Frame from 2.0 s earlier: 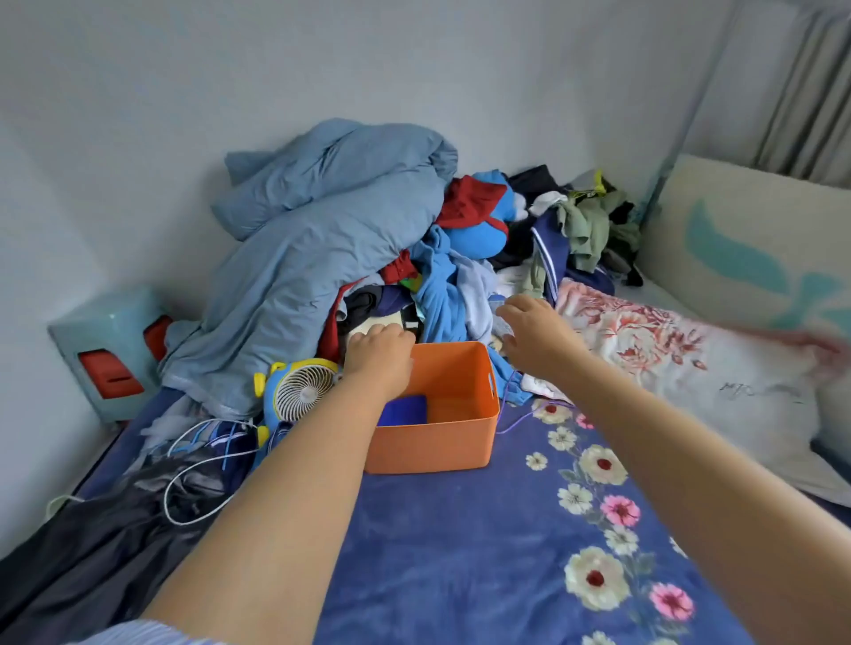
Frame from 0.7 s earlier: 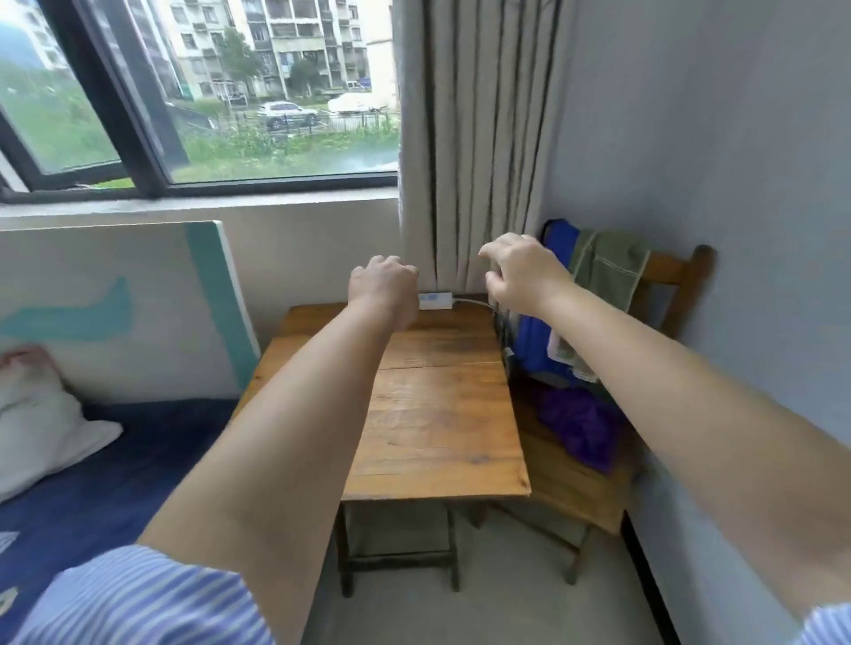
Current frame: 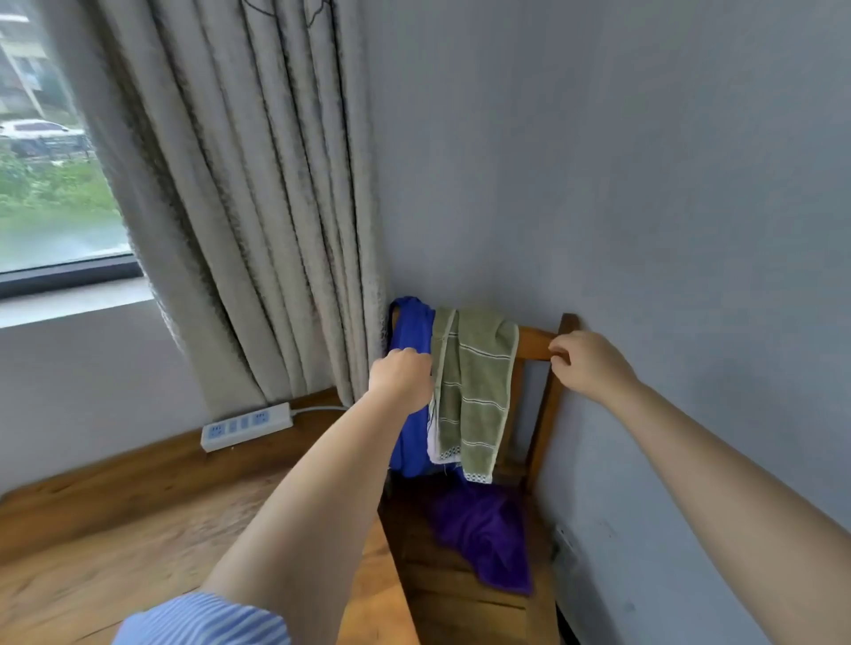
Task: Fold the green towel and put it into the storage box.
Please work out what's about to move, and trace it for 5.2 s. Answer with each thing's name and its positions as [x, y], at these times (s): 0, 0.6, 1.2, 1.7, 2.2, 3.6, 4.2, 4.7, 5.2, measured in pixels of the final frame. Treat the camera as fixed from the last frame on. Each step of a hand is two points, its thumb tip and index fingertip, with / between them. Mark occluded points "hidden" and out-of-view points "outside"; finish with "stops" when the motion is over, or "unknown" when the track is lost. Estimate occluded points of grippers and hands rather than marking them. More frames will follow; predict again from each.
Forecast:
green striped towel: [473, 386] [478, 373] [485, 363] [461, 359] outside outside outside outside outside
left hand: [424, 367]/[417, 370] [452, 323]/[437, 326] [442, 309]/[444, 322] [375, 291]/[386, 310] outside outside outside outside outside
right hand: [555, 354]/[549, 345] [508, 332]/[508, 325] [516, 313]/[515, 315] [507, 273]/[505, 277] [252, 457]/[251, 446] [85, 493]/[85, 489] outside outside outside

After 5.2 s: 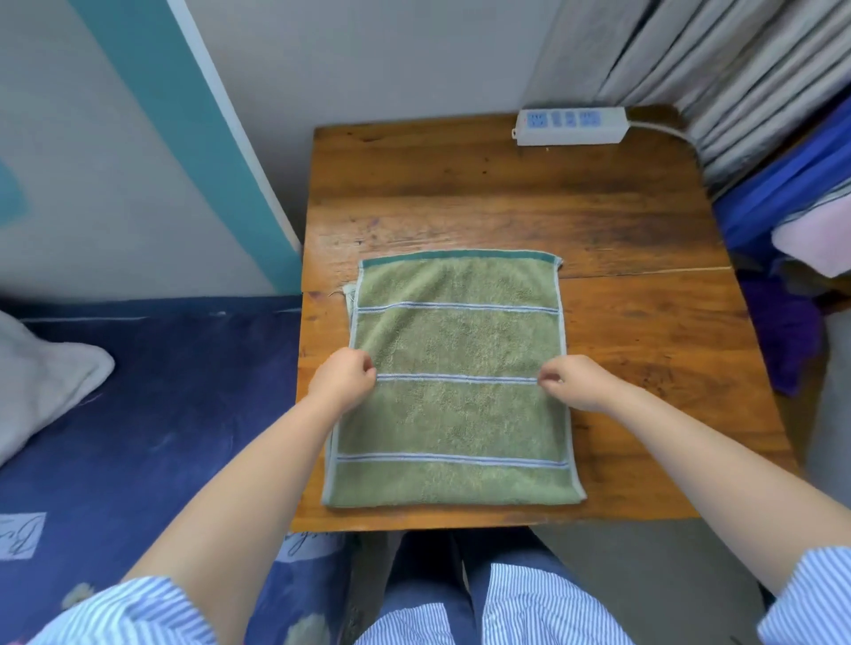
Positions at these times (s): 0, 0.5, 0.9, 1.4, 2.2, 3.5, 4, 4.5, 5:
green striped towel: [456, 378] [458, 374] [455, 376] [456, 376] [454, 380] [456, 370] [468, 159] [449, 299] [428, 223]
left hand: [368, 363]/[365, 371] [417, 244]/[407, 242] [417, 257]/[413, 250] [381, 292]/[380, 285] [351, 278]/[356, 286] [348, 246]/[337, 259] [203, 70]/[199, 71] [123, 41]/[101, 51] [151, 62]/[185, 54]
right hand: [546, 379]/[537, 384] [537, 261]/[541, 226] [550, 262]/[548, 248] [538, 256]/[529, 258] [531, 258]/[533, 261] [561, 242]/[558, 249] outside outside/[848, 67] [677, 58]/[654, 58]

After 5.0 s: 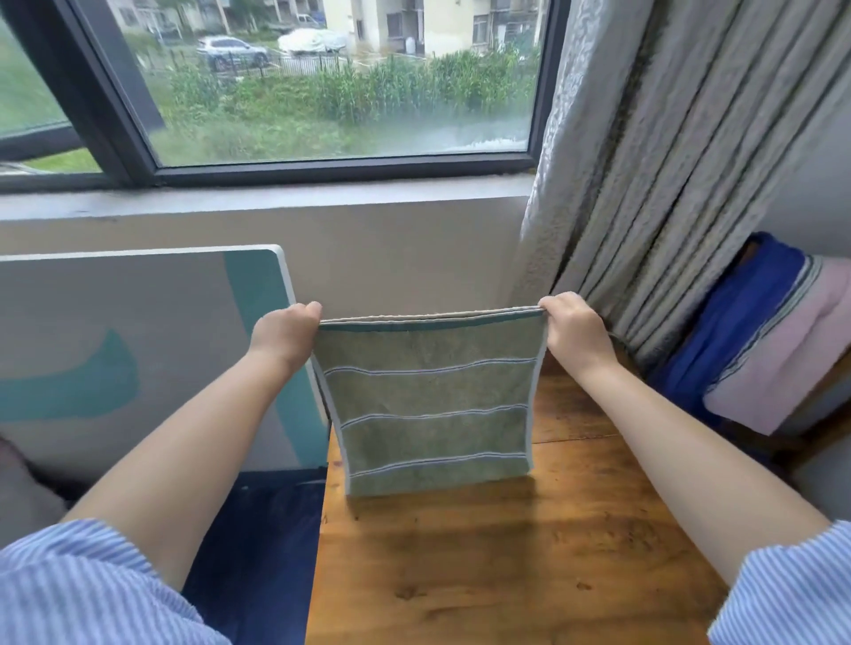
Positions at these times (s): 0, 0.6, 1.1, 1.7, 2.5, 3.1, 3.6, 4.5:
green striped towel: [433, 403] [434, 407] [437, 500] [436, 529] [439, 530] [439, 530] [439, 527] [441, 573]
left hand: [287, 327]/[306, 323] [314, 439]/[330, 431] [332, 593]/[342, 590] outside [394, 527]/[380, 503] [411, 445]/[403, 425] [374, 428]/[370, 415] [333, 565]/[329, 567]
right hand: [558, 315]/[548, 314] [550, 423]/[543, 423] outside/[560, 631] outside [477, 503]/[487, 472] [431, 446]/[430, 427] [499, 427]/[496, 399] [555, 553]/[543, 541]

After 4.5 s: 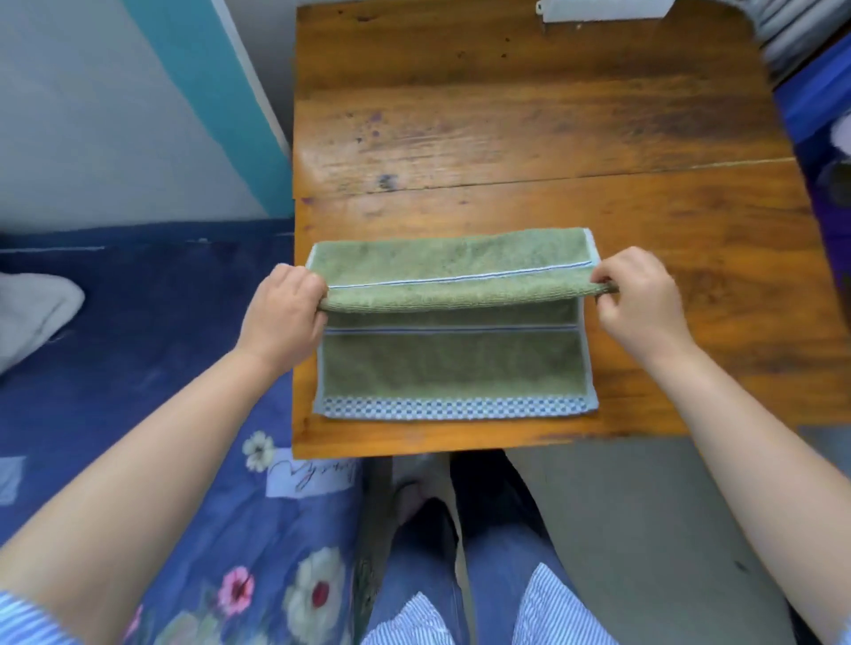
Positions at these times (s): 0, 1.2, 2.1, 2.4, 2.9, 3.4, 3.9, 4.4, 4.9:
green striped towel: [455, 319] [452, 333] [457, 343] [457, 343] [457, 343] [483, 345] [608, 317] [577, 338] [565, 339]
left hand: [313, 305]/[311, 309] [317, 409]/[322, 398] [381, 305]/[361, 268] [382, 303]/[359, 266] [518, 292]/[517, 257] [580, 260]/[597, 259] [596, 193]/[602, 182] [487, 310]/[505, 310] [461, 329]/[467, 326]
right hand: [613, 297]/[597, 284] [597, 424]/[584, 411] [519, 288]/[539, 256] [564, 309]/[596, 277] [546, 408]/[596, 375] [616, 371]/[620, 357] [776, 287]/[786, 278] [628, 412]/[617, 402] [611, 442]/[590, 439]

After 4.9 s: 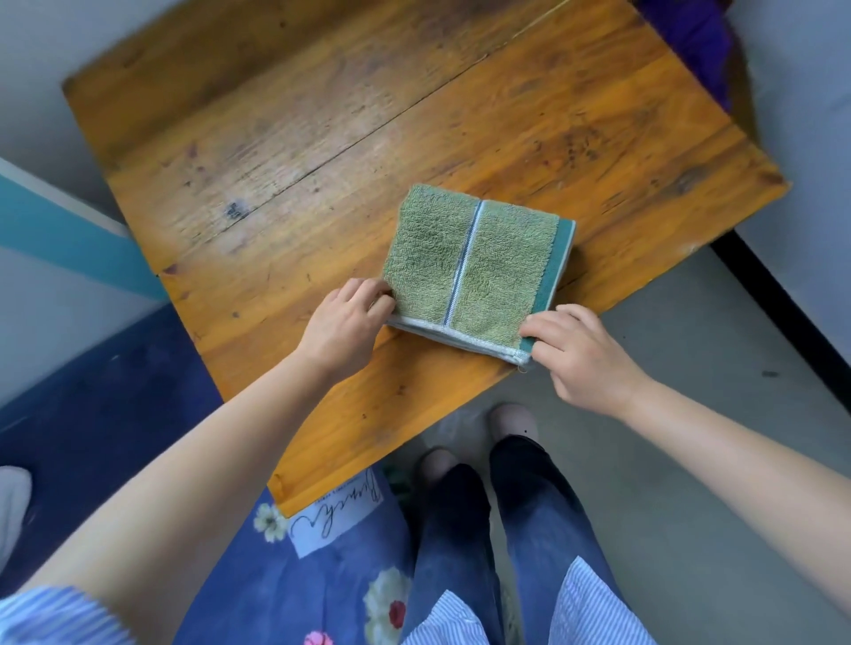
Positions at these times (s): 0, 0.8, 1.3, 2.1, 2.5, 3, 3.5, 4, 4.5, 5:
green striped towel: [475, 273] [469, 281] [482, 276] [383, 320] outside hidden hidden hidden outside outside
left hand: [369, 319]/[379, 310] [447, 300]/[420, 292] [402, 292]/[360, 272] [308, 374]/[301, 351] outside unknown
right hand: [560, 348]/[542, 354] [459, 246]/[448, 205] [431, 212]/[393, 178] [370, 244]/[339, 219] outside unknown

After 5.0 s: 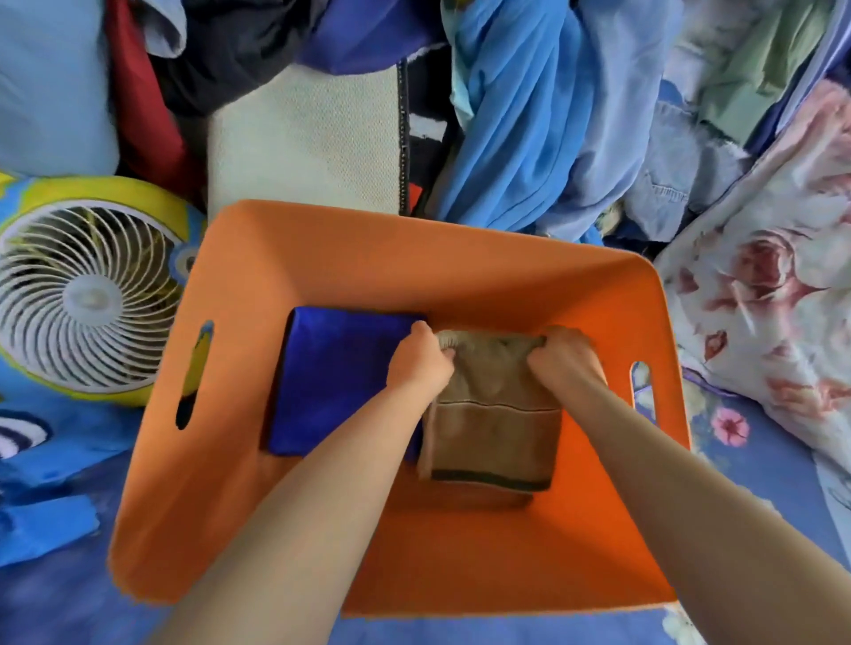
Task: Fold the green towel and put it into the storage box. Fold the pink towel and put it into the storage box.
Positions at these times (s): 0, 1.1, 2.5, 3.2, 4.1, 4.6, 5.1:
left hand: [450, 346]/[427, 338] [444, 371]/[419, 330] unknown
right hand: [546, 356]/[544, 349] [468, 358]/[496, 325] unknown

